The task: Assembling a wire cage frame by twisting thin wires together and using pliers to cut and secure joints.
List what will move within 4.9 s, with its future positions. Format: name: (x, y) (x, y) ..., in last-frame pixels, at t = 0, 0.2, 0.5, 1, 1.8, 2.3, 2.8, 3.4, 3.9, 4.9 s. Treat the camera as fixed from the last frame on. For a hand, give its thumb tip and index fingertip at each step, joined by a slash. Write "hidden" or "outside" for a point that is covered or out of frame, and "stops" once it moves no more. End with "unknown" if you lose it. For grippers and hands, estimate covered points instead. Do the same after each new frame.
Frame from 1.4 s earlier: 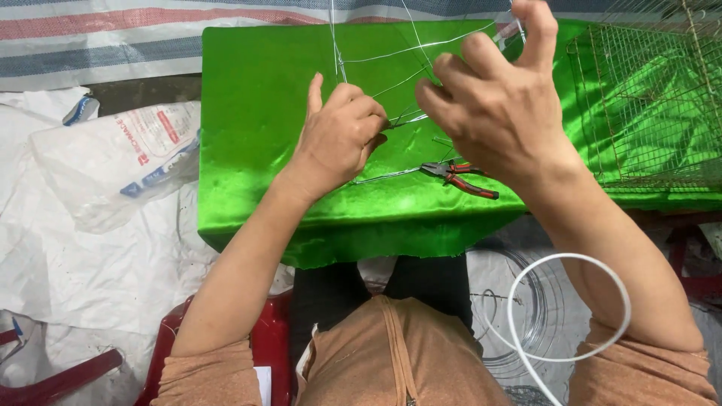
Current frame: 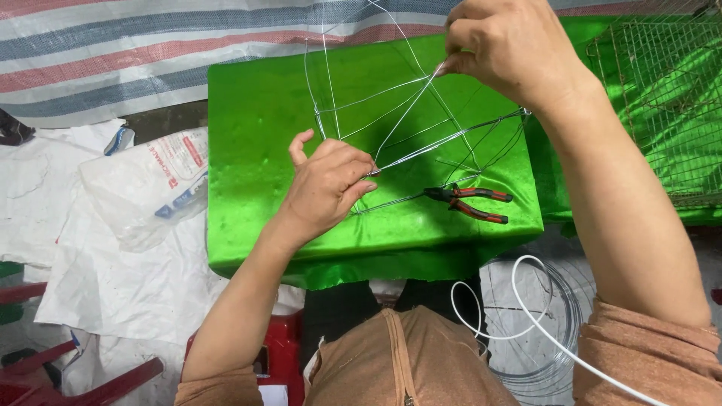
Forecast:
wire cage frame: (412, 113) (413, 113) (412, 112) (407, 113) (409, 131) (411, 132) (413, 129) (413, 137) (336, 146) (272, 153)
long thin silver wire strand: (408, 109) (423, 120) (455, 143) (510, 182) (374, 177) (362, 177) (366, 171) (364, 163) hidden hidden
left hand: (377, 187)/(374, 176) (377, 187)/(374, 177) (378, 182)/(376, 173) (370, 163)/(372, 144) (359, 171)/(366, 152) (358, 171)/(362, 149) (354, 167)/(360, 162) (360, 170)/(360, 130) (232, 120)/(214, 143) (109, 247)/(107, 240)

